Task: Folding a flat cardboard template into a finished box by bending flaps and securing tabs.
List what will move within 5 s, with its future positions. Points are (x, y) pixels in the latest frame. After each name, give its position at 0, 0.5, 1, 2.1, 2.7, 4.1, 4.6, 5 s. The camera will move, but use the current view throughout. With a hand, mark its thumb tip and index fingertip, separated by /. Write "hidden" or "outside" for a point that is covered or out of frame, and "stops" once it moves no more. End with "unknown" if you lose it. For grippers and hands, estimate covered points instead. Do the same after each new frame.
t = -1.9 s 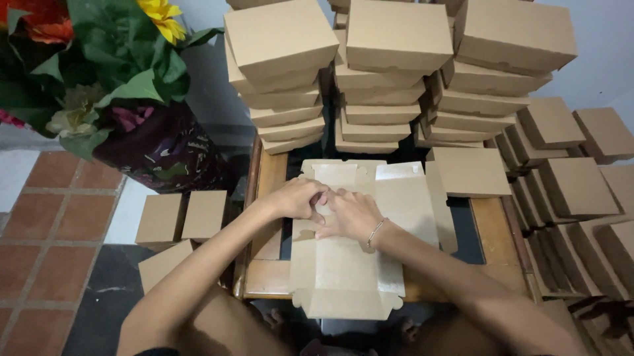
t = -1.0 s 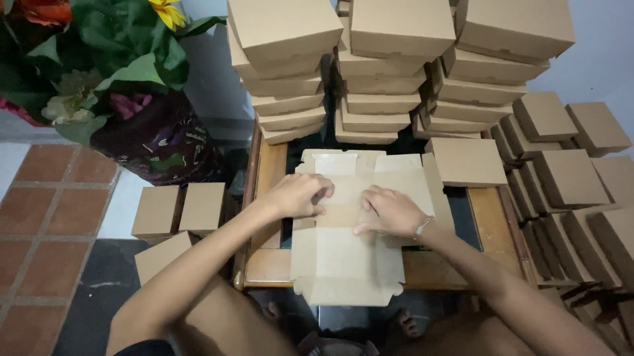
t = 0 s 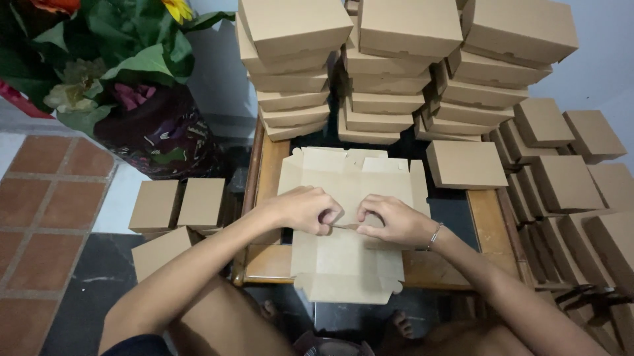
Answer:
flat brown cardboard box template: (355, 196) (353, 197) (356, 197) (358, 199) (357, 199) (359, 201) (357, 206) (326, 212)
left hand: (326, 232)/(324, 228) (345, 245)/(335, 241) (351, 233)/(349, 218) (354, 221)/(363, 193) (351, 219)/(362, 194) (353, 222)/(363, 195) (361, 233)/(357, 233) (332, 243)/(323, 239)
right hand: (358, 232)/(363, 222) (360, 225)/(365, 228) (362, 227)/(372, 220) (355, 236)/(369, 221) (356, 233)/(370, 221) (374, 243)/(395, 229) (401, 261)/(405, 239) (383, 258)/(387, 239)

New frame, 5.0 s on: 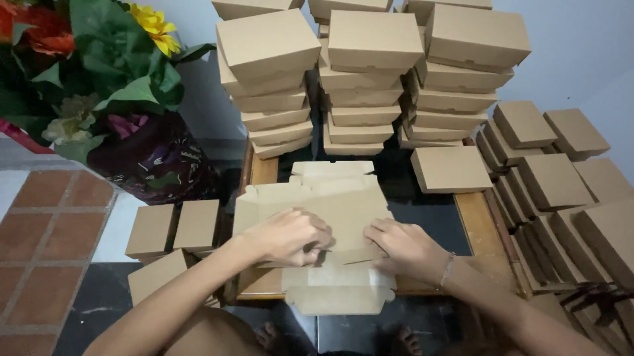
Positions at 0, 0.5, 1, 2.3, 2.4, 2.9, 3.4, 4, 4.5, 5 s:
flat brown cardboard box template: (313, 223) (304, 220) stops
left hand: (319, 253)/(310, 250) (332, 273)/(326, 249) (340, 262)/(323, 252) (328, 244)/(327, 244) (327, 244)/(327, 240) (325, 243)/(332, 220) (325, 240)/(337, 216) (324, 241)/(337, 217) (323, 241)/(333, 218) (319, 239)/(331, 218)
right hand: (373, 266)/(375, 246) (361, 265)/(356, 244) (356, 258)/(358, 248) (361, 237)/(366, 234) (364, 237)/(368, 233) (362, 248)/(370, 230) (358, 248)/(368, 229) (338, 252)/(355, 230) (323, 252)/(338, 230) (313, 253)/(334, 233)

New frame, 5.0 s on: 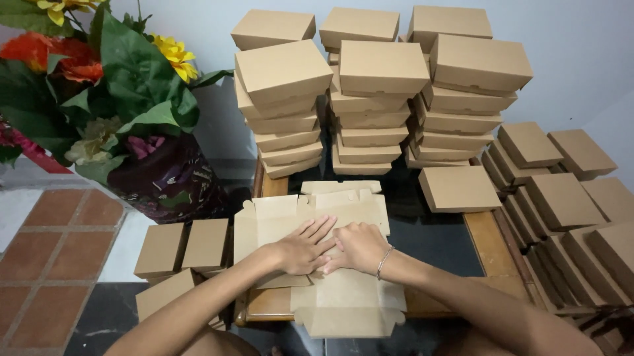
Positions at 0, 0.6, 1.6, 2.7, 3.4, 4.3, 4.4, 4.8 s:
left hand: (331, 259)/(341, 237) (333, 260)/(343, 238) (333, 259)/(344, 235) (350, 250)/(351, 237) (356, 268)/(372, 246) (353, 269)/(366, 258) stops
right hand: (324, 273)/(346, 253) (331, 273)/(339, 249) (363, 269)/(390, 246) (380, 274)/(381, 267) (374, 259)/(381, 262) (375, 261)/(389, 245) stops

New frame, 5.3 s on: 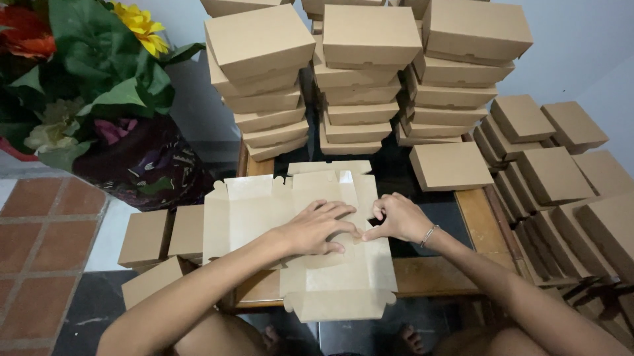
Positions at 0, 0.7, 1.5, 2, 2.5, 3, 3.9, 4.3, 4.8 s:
flat brown cardboard box template: (289, 216) (288, 216) (288, 214) (288, 215) (289, 218) (288, 219) (280, 230) (264, 229) (280, 194)
left hand: (343, 251)/(354, 239) (343, 252)/(354, 238) (351, 253)/(356, 240) (347, 274)/(357, 239) (341, 272)/(354, 239) (353, 255)/(356, 227) (314, 180)/(311, 170) (289, 171)/(292, 165) (193, 128)/(198, 126)
right hand: (365, 243)/(383, 224) (363, 244)/(380, 224) (361, 246)/(377, 221) (351, 247)/(368, 228) (354, 249)/(373, 227) (371, 241)/(393, 226) (377, 240)/(398, 230) (379, 237)/(400, 231) (372, 292)/(359, 252)

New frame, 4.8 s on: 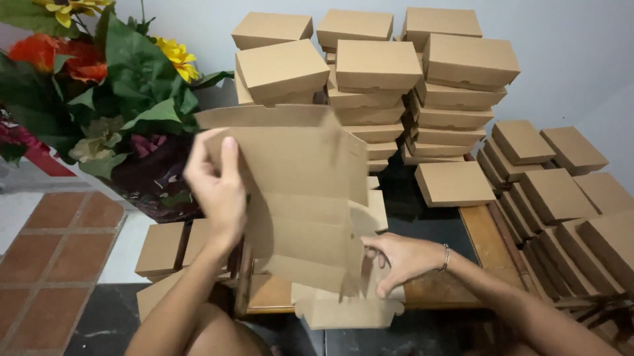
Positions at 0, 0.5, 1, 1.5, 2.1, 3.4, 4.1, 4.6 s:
flat brown cardboard box template: (297, 198) (319, 200) (342, 200) (378, 208) (375, 211) stops
left hand: (226, 138)/(231, 137) (272, 177)/(261, 171) (277, 192)/(276, 185) (315, 230)/(310, 225) (320, 259)/(317, 256) (325, 244)/(332, 226) (322, 245)/(331, 216) (323, 245)/(331, 215)
right hand: (381, 300)/(368, 262) (380, 226)/(385, 228) (409, 212)/(412, 177) (436, 156)/(453, 127) (352, 255)/(347, 244) (352, 260)/(332, 253) (345, 255)/(335, 254) (340, 248)/(323, 251)

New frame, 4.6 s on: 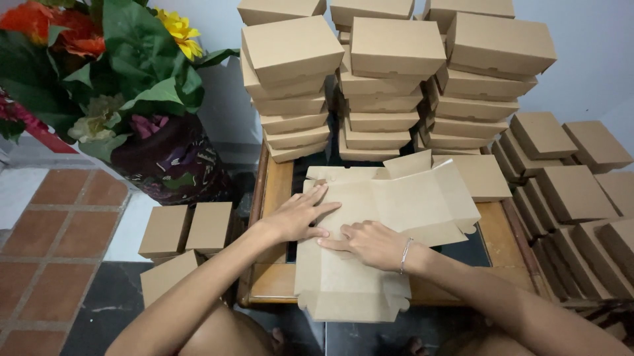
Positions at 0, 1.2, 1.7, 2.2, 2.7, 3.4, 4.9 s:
left hand: (329, 237)/(338, 206) (329, 236)/(338, 206) (333, 226)/(340, 212) (336, 263)/(333, 242) (336, 264)/(329, 251) (339, 243)/(337, 244) (335, 237)/(337, 224)
right hand: (347, 241)/(328, 243) (380, 257)/(366, 244) (378, 259)/(375, 236) (366, 257)/(364, 238) (365, 262)/(361, 243) (363, 242)/(362, 240) (367, 246)/(373, 226)

